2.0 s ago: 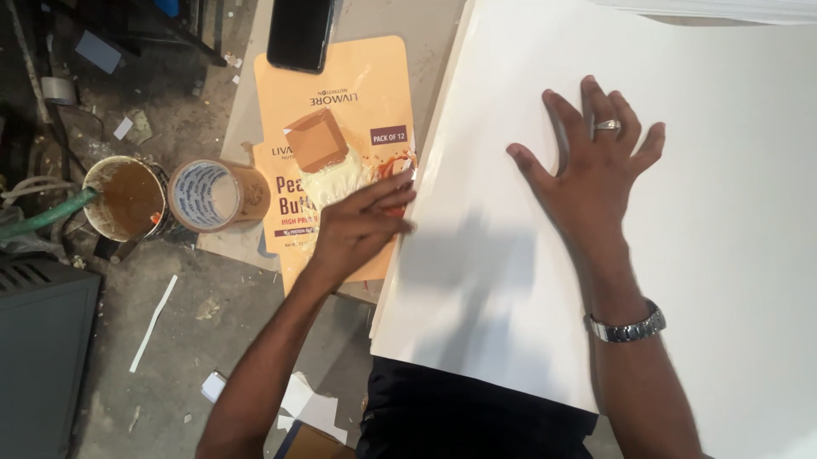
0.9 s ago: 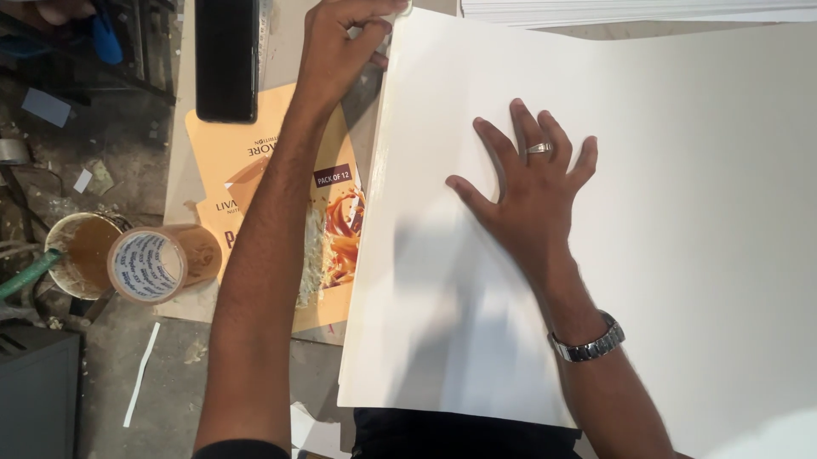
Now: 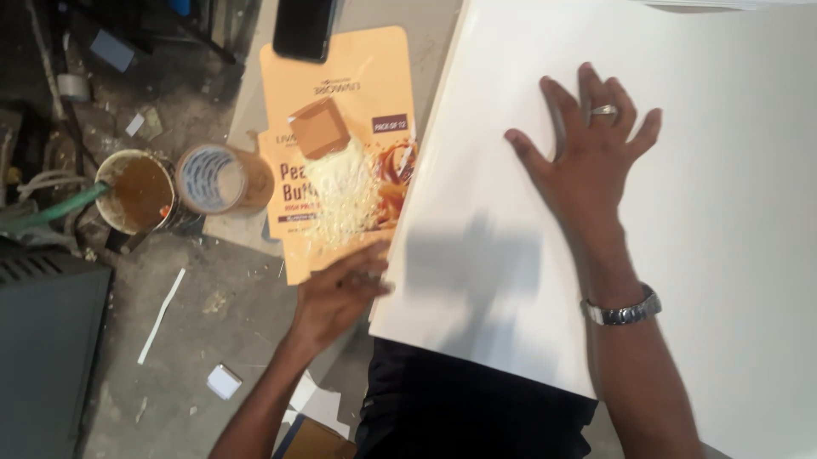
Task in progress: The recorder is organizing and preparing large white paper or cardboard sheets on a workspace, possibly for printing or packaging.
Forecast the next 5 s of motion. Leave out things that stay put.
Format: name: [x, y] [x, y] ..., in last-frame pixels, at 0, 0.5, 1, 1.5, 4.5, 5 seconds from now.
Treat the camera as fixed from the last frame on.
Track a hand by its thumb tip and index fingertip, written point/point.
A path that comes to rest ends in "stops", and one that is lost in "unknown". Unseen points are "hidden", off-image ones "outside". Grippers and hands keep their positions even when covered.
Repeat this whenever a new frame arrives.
large white paper sheet: hidden hidden hidden hidden [711, 197] [627, 241]
left hand: [380, 291]/[387, 283] [347, 327]/[364, 314] [438, 368]/[458, 311] [444, 362]/[472, 279] unknown
right hand: [508, 139]/[549, 87] [518, 144]/[552, 101] [525, 122]/[542, 112] [519, 323]/[524, 240] outside [610, 106]/[664, 53]

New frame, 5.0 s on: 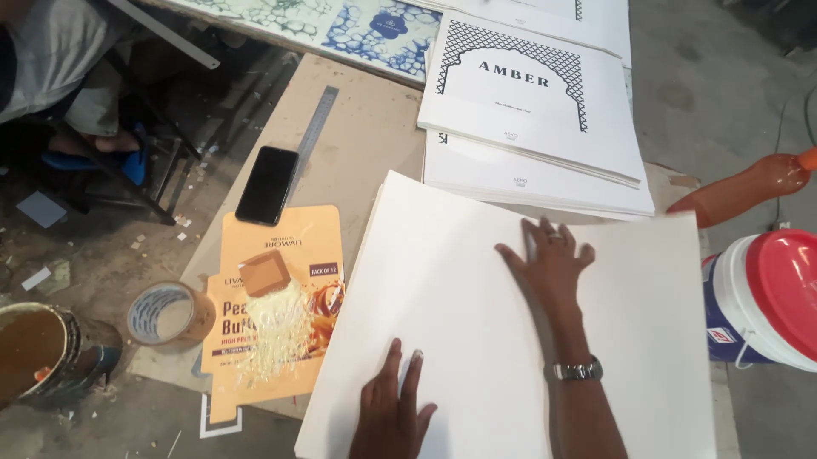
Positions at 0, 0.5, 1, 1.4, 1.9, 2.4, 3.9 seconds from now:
left hand: [436, 412]/[416, 356] [367, 457]/[375, 383] [367, 433]/[381, 383] [354, 427]/[377, 379] [308, 384]/[287, 342] [288, 335]/[273, 308] [375, 228]/[379, 212]
right hand: [495, 251]/[520, 224] [494, 236]/[533, 209] [498, 234]/[536, 210] [424, 287]/[435, 251] [427, 297]/[443, 256] [428, 304]/[446, 263] [423, 286]/[446, 251]

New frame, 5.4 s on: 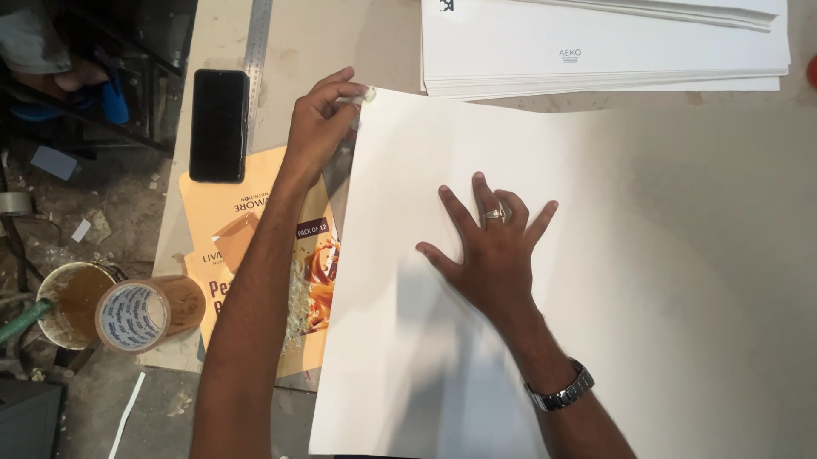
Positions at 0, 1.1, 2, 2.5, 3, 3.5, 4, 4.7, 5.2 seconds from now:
left hand: [353, 111]/[366, 96] [350, 131]/[364, 123] [322, 307]/[335, 307] [299, 451]/[303, 451] [284, 441]/[297, 440] [279, 442]/[296, 427] [309, 200]/[334, 164] [323, 160]/[353, 143] [319, 313]/[331, 301]
right hand: [421, 252]/[444, 193] [419, 253]/[444, 196] [418, 263]/[446, 208] [418, 272]/[451, 218] [418, 272]/[452, 220] [420, 263]/[455, 213] [409, 261]/[443, 204] stops

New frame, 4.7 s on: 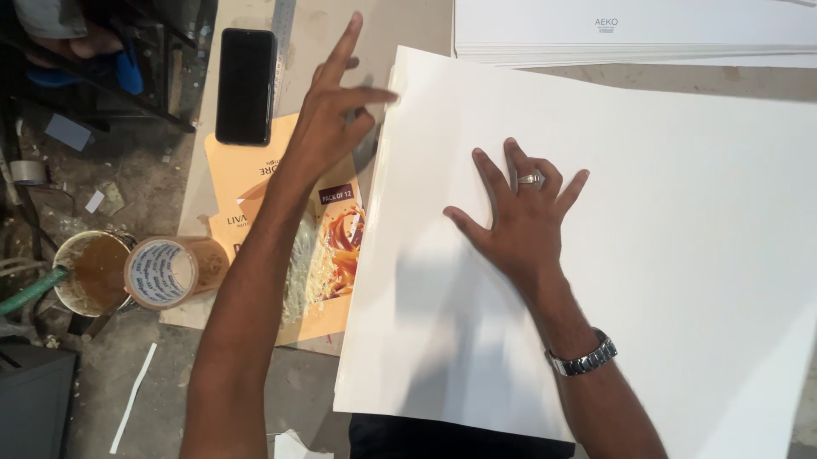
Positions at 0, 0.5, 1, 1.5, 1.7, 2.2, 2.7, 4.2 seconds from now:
large white paper sheet: [587, 268] [587, 268] [587, 268] [587, 268] [587, 268] [587, 268] [602, 254] outside
left hand: [362, 114]/[394, 96] [359, 263]/[372, 249] [316, 412]/[337, 413] [316, 419]/[329, 408] [302, 387]/[322, 354] [419, 190]/[404, 121] [456, 425]/[463, 326] [474, 373]/[453, 338]
right hand: [448, 214]/[479, 156] [450, 214]/[483, 159] [455, 215]/[492, 161] [453, 215]/[486, 161] [451, 210]/[484, 156] [451, 211]/[481, 158] [470, 317]/[482, 254] [521, 33]/[547, 17]

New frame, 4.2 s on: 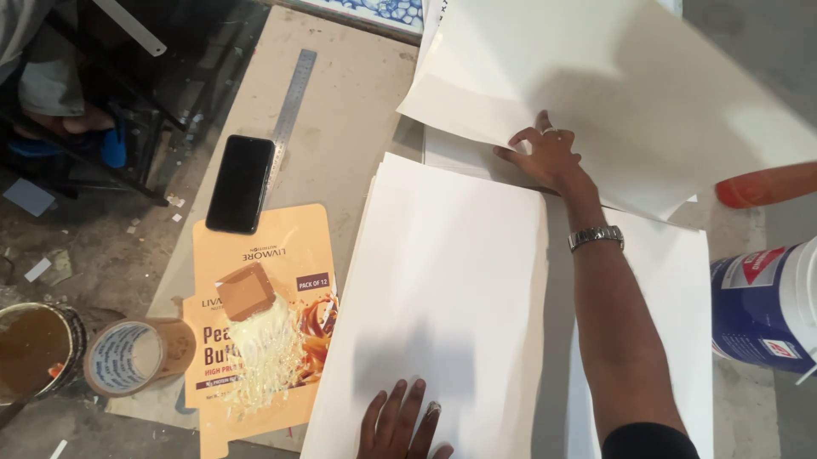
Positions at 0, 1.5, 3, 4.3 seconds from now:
large white paper sheet: [606, 108] [581, 107] hidden hidden
large white paper sheet: [517, 331] [517, 331] [545, 335] [559, 345]
left hand: [448, 445]/[430, 408] [438, 444]/[414, 402] [438, 440]/[410, 394] [359, 441]/[373, 398]
right hand: [495, 154]/[513, 145] [500, 162]/[521, 139] [483, 192]/[490, 176] [472, 205]/[482, 193]

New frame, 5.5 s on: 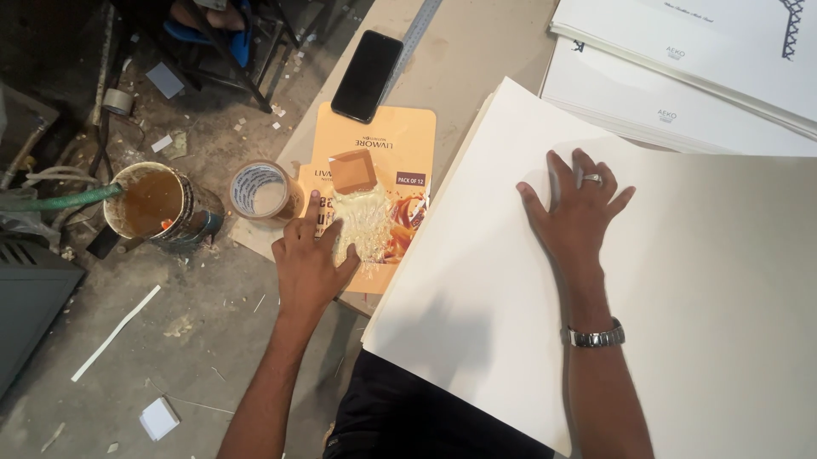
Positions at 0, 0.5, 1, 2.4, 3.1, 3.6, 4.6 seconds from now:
left hand: [350, 251]/[338, 226] [328, 259]/[332, 240] [446, 162]/[454, 142] [480, 99]/[493, 82] [469, 101]/[491, 82] [451, 144]/[467, 137] [357, 358]/[370, 357]

